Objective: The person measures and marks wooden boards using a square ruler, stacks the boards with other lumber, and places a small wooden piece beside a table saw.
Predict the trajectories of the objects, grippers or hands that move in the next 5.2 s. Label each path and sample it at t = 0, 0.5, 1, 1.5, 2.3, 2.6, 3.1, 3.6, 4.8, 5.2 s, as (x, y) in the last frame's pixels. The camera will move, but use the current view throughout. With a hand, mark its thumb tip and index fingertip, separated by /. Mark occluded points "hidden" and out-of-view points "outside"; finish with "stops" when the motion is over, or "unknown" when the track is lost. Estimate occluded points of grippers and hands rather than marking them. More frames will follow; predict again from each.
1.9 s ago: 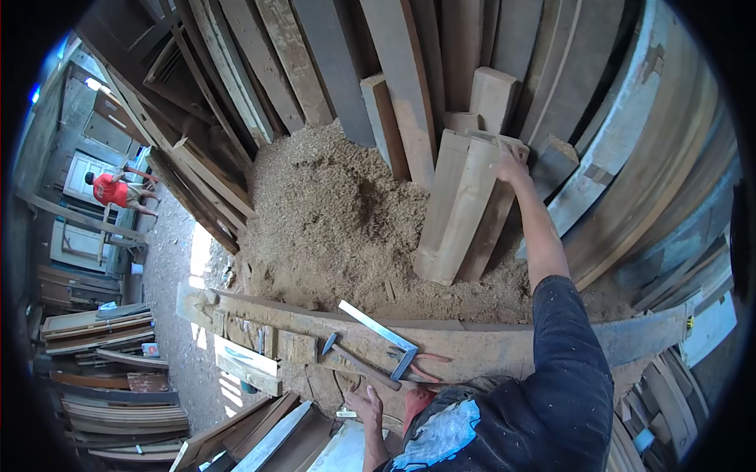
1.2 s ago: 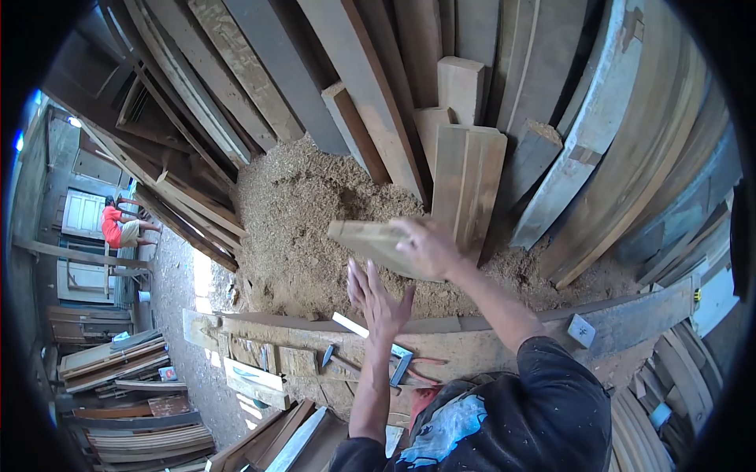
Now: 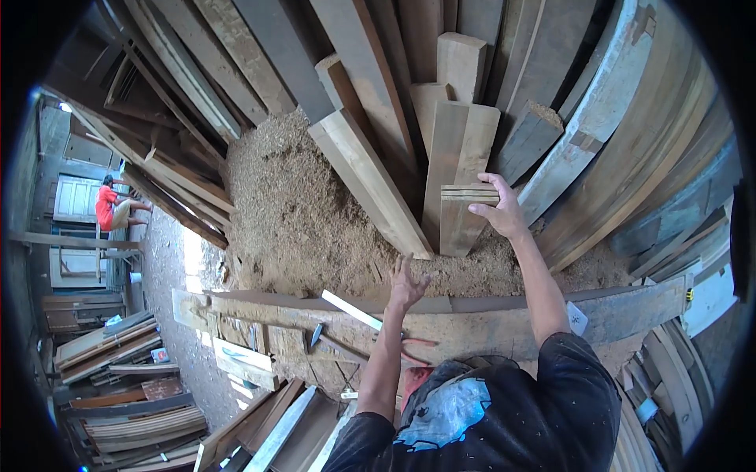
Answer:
brown wooden board with slotted ends: (465, 215) (382, 254) (329, 286) (355, 358) (337, 356) (338, 352) (338, 353) (332, 353) (325, 353) (326, 353)
left hand: (432, 276)/(409, 253) (396, 284)/(383, 266) (263, 357)/(273, 321) (308, 394)/(317, 375) (297, 388)/(308, 374) (302, 383)/(312, 369) (300, 381)/(311, 369) (291, 378)/(302, 367) (282, 375)/(293, 364) (280, 372)/(291, 362)
right hand: (470, 208)/(480, 183) (313, 280)/(315, 201) (392, 305)/(389, 308) (388, 385)/(388, 372) (323, 394)/(334, 380) (323, 392)/(333, 378) (320, 391)/(332, 378) (309, 388)/(322, 377) (298, 387)/(312, 372) (293, 385)/(308, 368)

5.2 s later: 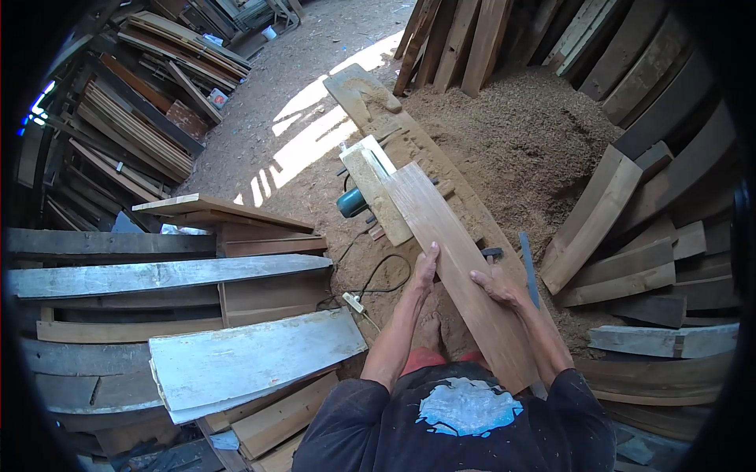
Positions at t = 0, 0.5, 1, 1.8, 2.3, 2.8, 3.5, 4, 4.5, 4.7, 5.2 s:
brown wooden board with slotted ends: (461, 269) (483, 286) (424, 264) (444, 363) (472, 407) (497, 402) (496, 399) (496, 398) (493, 397) stops
metal square ruler: (529, 270) (529, 270) (529, 274) (541, 271) (531, 285) (552, 325) (539, 306) (537, 298) (532, 291) (529, 287) (525, 278)
left hand: (435, 242)/(444, 244) (444, 243)/(450, 238) (335, 249)/(373, 205) (420, 383)/(412, 346) (455, 405)/(411, 359) (485, 392)/(455, 367) (484, 385)/(458, 364) (490, 380)/(465, 360) (488, 378)/(461, 358) (484, 379)/(455, 359) (482, 379)/(453, 361)
right hand: (474, 273)/(484, 272) (506, 307)/(513, 303) (529, 292)/(541, 281) (531, 374)/(523, 314) (569, 356)/(561, 348) (613, 375)/(614, 373) (601, 359)/(606, 360) (600, 352)/(607, 356) (599, 353)/(610, 354) (597, 353)/(601, 353) (594, 348)/(601, 348)

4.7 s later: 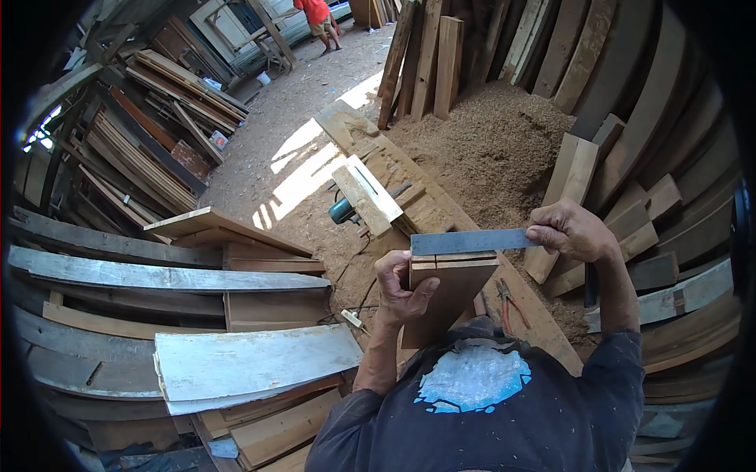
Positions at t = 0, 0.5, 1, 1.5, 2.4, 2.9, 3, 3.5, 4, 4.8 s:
brown wooden board with slotted ends: (446, 297) (444, 297) (444, 295) (444, 294) (428, 266) (350, 202) (346, 200) (467, 269) (457, 266) (439, 250)
metal square ruler: (487, 240) (484, 237) (481, 234) (480, 233) (502, 283) (506, 295) stops
left hand: (437, 280)/(404, 255) (434, 278)/(401, 253) (433, 277)/(402, 253) (432, 275)/(401, 252) (389, 258)/(363, 218) (244, 159)/(246, 138) (253, 159)/(267, 145) (433, 241)/(432, 236) (429, 238)/(430, 239) (414, 226)/(417, 231)
right hand: (527, 232)/(541, 243) (523, 230)/(539, 240) (519, 226)/(535, 236) (516, 225)/(530, 234) (510, 291)/(520, 273) (447, 312)/(441, 296) (459, 297)/(456, 280) (518, 311)/(523, 312) (494, 292)/(500, 301) (471, 267)/(480, 276)

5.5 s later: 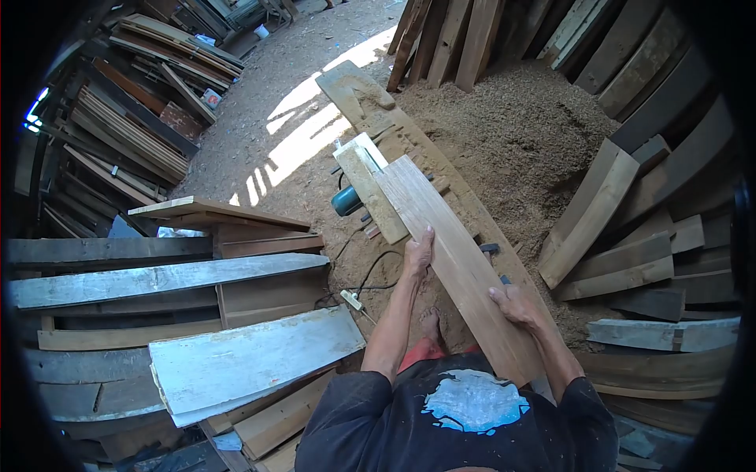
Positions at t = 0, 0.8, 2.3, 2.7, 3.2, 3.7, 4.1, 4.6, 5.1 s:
brown wooden board with slotted ends: (459, 262) (524, 317) (355, 63) (351, 56) (349, 59) (343, 57) (351, 95) (391, 237) (379, 240)
left hand: (430, 227)/(432, 230) (515, 338)/(538, 325) (362, 56)/(319, 43) (351, 49)/(323, 41) unknown
right hand: (494, 289)/(500, 294) (547, 288)/(530, 304) (405, 168)/(394, 141) (399, 160)/(388, 133) (393, 152)/(383, 125) (395, 153)/(388, 141) (426, 199)/(421, 166) (409, 240)/(402, 289) (399, 264)/(388, 279)

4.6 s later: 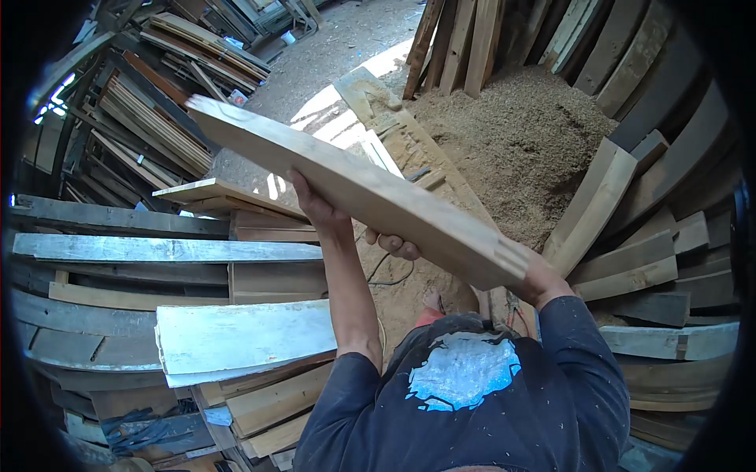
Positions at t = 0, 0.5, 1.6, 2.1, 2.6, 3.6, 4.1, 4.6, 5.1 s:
brown wooden board with slotted ends: (366, 195) (368, 212) (457, 170) (411, 130) (364, 74) (355, 77) (352, 74) (351, 72) (346, 70)
left hand: (286, 179)/(309, 151) (308, 238)/(323, 222) (395, 265)/(358, 248) (420, 196)/(398, 170) (369, 85)/(333, 66) (360, 77)/(332, 68) (352, 71)/(331, 64) stops
right hand: (383, 199)/(373, 239) (380, 228)/(370, 242) (522, 155)/(500, 132) (441, 241)/(440, 196) (433, 176)/(429, 151) (402, 163)/(391, 139) (397, 151)/(387, 139) (394, 154)/(386, 128) (393, 151)/(385, 125)

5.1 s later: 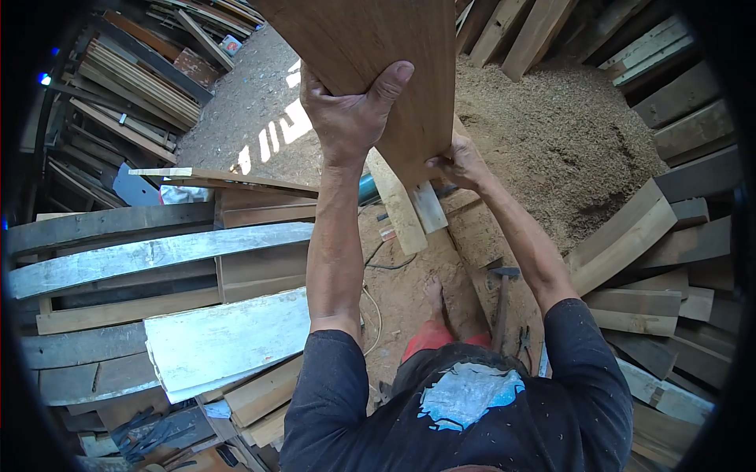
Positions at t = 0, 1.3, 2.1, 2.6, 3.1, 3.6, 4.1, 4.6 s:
brown wooden board with slotted ends: (385, 50) (376, 40) (314, 131) (413, 409) (383, 407) (383, 408) (410, 399) (415, 411)
metal square ruler: (543, 360) (543, 360) (543, 360) (543, 360) (543, 360) (543, 360) (549, 342) (574, 325)
left hand: (413, 74)/(360, 41) (403, 61)/(349, 31) (411, 236)/(317, 159) (423, 440)/(445, 448) (384, 428)/(360, 384) (379, 355)/(366, 291) (400, 377)/(390, 330) (412, 393)/(400, 348)
right hand: (430, 169)/(425, 130) (423, 152)/(418, 115) (474, 253)/(478, 219) (478, 410)/(458, 396) (394, 448)/(376, 419) (398, 446)/(388, 420) (550, 366)/(565, 354) (572, 351)/(574, 348)

